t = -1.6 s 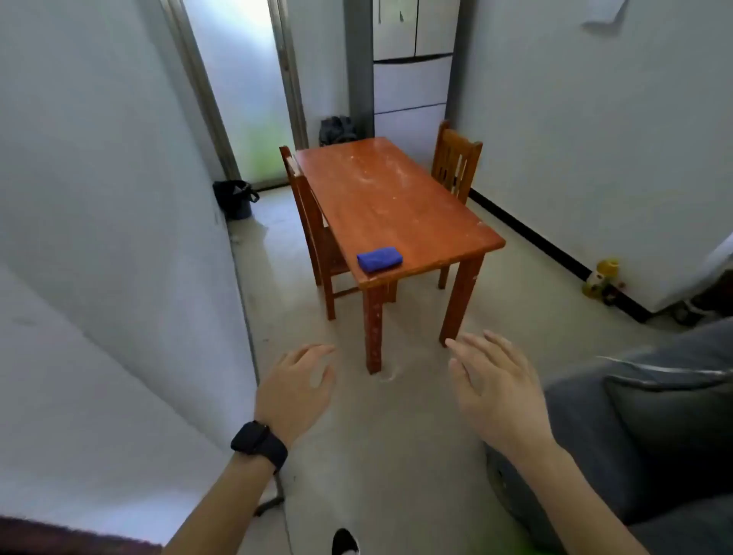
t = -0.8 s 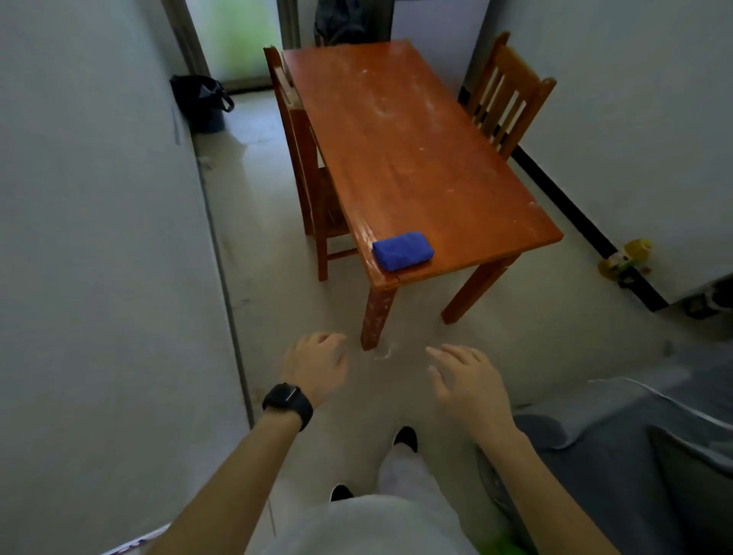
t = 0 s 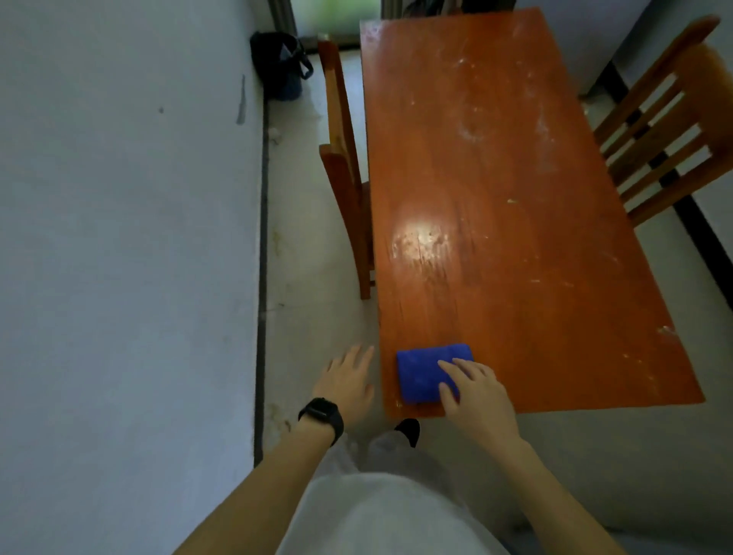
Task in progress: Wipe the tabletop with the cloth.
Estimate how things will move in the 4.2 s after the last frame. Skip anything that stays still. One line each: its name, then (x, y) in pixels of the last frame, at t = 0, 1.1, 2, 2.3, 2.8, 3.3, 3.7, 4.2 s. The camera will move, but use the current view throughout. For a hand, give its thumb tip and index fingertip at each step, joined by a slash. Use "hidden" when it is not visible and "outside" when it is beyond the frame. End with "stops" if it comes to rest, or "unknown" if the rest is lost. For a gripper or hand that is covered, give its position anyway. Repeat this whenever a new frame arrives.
blue cloth: (434, 372) (408, 336) (482, 447) (478, 349) (638, 356) (581, 370) (685, 328) (701, 331)
left hand: (372, 380)/(370, 342) (359, 354)/(380, 319) (397, 343)/(390, 326) (437, 347)/(436, 316) (497, 353)/(483, 319) (540, 361)/(527, 326) stops
right hand: (441, 383)/(444, 357) (412, 349)/(401, 327) (499, 459)/(487, 433) (482, 368)/(484, 340) (643, 381)/(643, 358) (595, 401)/(581, 360) (687, 346)/(694, 321) (710, 338)/(714, 320)

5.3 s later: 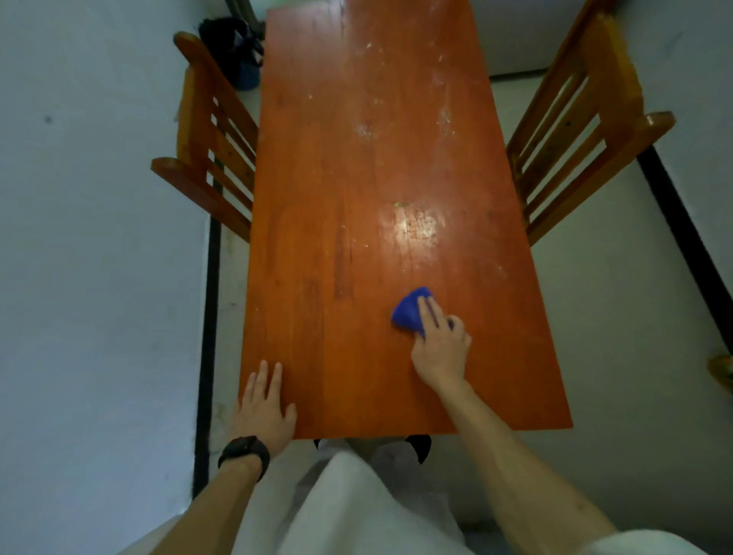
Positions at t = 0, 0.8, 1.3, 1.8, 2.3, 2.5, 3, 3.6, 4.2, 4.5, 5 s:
blue cloth: (415, 311) (328, 281) (228, 293) (259, 419) (240, 436) (242, 422) (299, 446) (335, 443) (328, 396) (475, 294) (414, 264)
left hand: (293, 398)/(272, 360) (246, 425)/(250, 392) (239, 424)/(235, 379) (209, 373)/(226, 374) (203, 400)/(233, 410) (197, 416)/(229, 425) (245, 440)/(241, 406) (258, 455)/(257, 410) (286, 382)/(277, 351) (345, 344)/(330, 308) (366, 342)/(337, 302)
right hand: (418, 333)/(425, 297) (328, 298)/(343, 274) (227, 298)/(232, 272) (275, 416)/(253, 392) (263, 447)/(232, 429) (261, 422)/(237, 402) (322, 452)/(294, 427) (361, 462)/(342, 425) (344, 419)/(337, 381) (481, 320)/(480, 289) (430, 279)/(426, 249)

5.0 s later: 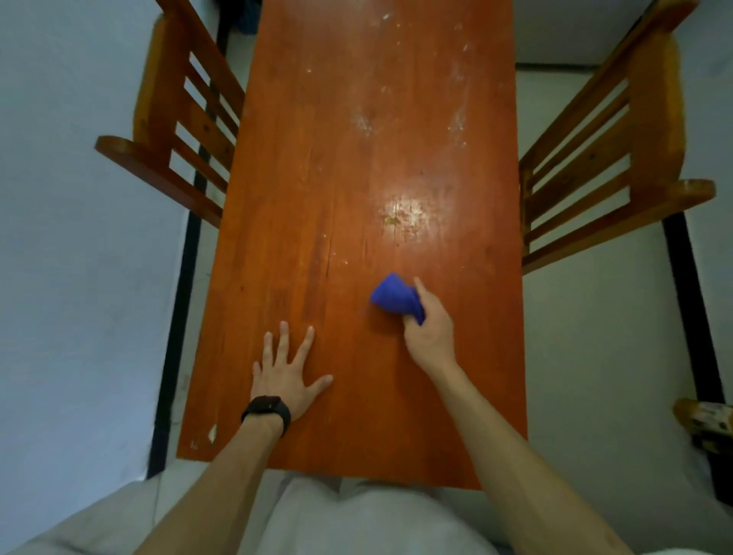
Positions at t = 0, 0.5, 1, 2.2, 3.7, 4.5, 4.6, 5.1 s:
blue cloth: (397, 298) (415, 263) (342, 275) (313, 230) (199, 338) (442, 524) (470, 517) (419, 453)
left hand: (333, 374)/(308, 325) (331, 375)/(305, 325) (276, 368)/(263, 324) (211, 398)/(204, 351) (170, 454)/(171, 433) (330, 479)/(328, 432) (348, 478)/(350, 432) (349, 479)/(353, 431)
right hand: (412, 318)/(414, 282) (421, 281)/(425, 251) (348, 295)/(355, 264) (303, 260)/(317, 225) (226, 349)/(196, 318) (469, 516)/(433, 503) (503, 524)/(466, 500) (449, 475)/(427, 432)

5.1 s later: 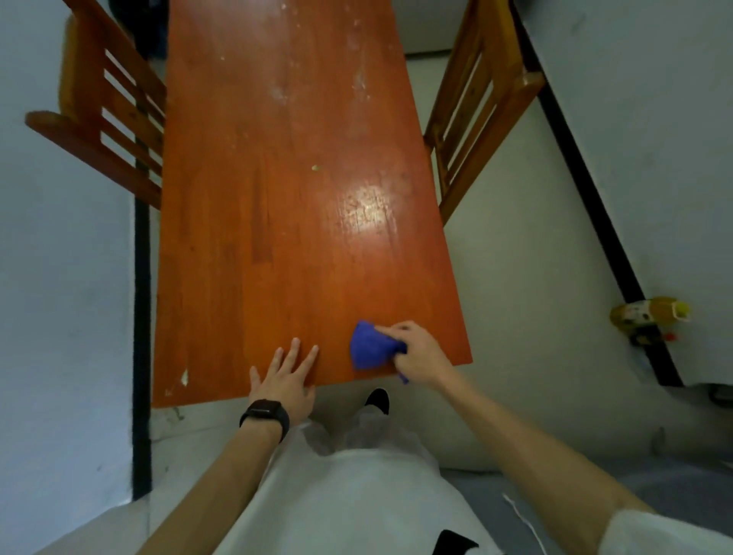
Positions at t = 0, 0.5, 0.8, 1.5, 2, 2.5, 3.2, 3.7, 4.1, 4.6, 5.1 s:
blue cloth: (374, 347) (341, 348) (321, 323) (197, 434) (183, 462) (250, 431) (360, 333) (318, 347) (242, 330) (113, 341) (142, 287)
left hand: (317, 381)/(314, 342) (305, 375)/(299, 345) (231, 407)/(216, 381) (141, 422)/(149, 400) (130, 417)/(153, 408) (193, 408)/(188, 366) (244, 386)/(241, 349) (239, 379)/(243, 345) (158, 384)/(170, 348) (45, 353)/(70, 324) (12, 218)/(45, 194)
right hand: (403, 356)/(379, 329) (364, 357)/(346, 329) (340, 347)/(326, 310) (220, 420)/(188, 411) (196, 440)/(170, 437) (269, 417)/(245, 408) (373, 367)/(367, 327) (326, 375)/(324, 339) (253, 357)/(254, 319) (122, 361)/(121, 325) (140, 307)/(155, 274)

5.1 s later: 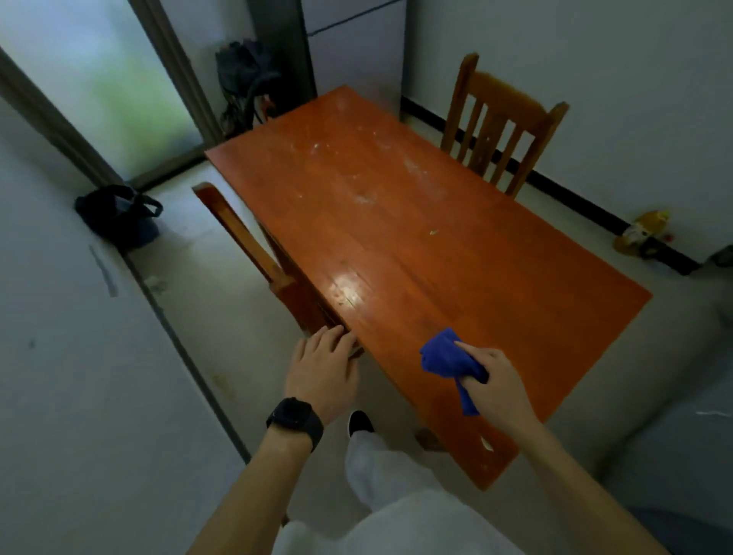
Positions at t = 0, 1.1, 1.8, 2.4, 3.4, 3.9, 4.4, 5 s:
blue cloth: (452, 360) (443, 314) (372, 261) (375, 237) (476, 183) (515, 189) (459, 168) (389, 128)
left hand: (354, 353)/(355, 324) (334, 248)/(349, 241) (285, 218)/(299, 202) (330, 209)/(344, 197) (419, 176)/(425, 162) (418, 180)/(426, 165) (418, 184)/(424, 169) (364, 126)/(361, 116)
right hand: (466, 376)/(456, 344) (418, 329)/(445, 322) (354, 273)/(379, 266) (363, 247)/(385, 241) (469, 194)/(488, 180) (502, 196)/(527, 189) (457, 175)/(472, 161) (395, 130)/(402, 120)

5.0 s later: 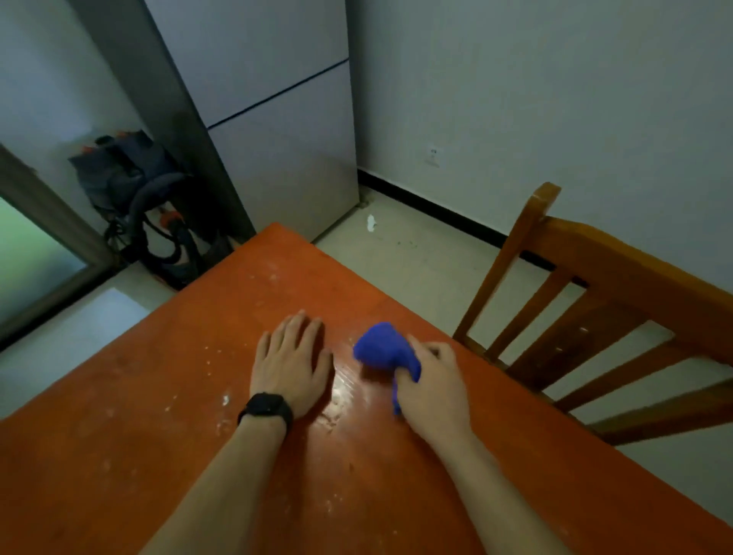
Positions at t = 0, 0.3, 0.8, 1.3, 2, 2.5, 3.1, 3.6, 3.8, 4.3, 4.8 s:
blue cloth: (387, 352) (310, 337) (317, 255) (278, 236) (438, 343) (538, 481) outside outside outside outside outside
left hand: (327, 345)/(318, 314) (283, 341)/(273, 312) (276, 344)/(260, 322) (264, 339)/(248, 316) (272, 344)/(261, 322) (436, 495)/(429, 438) outside outside outside outside outside
right hand: (402, 363)/(411, 328) (325, 346)/(337, 309) (324, 271)/(333, 253) (290, 254)/(285, 232) (455, 365)/(447, 326) (582, 519)/(552, 451) outside outside outside outside outside

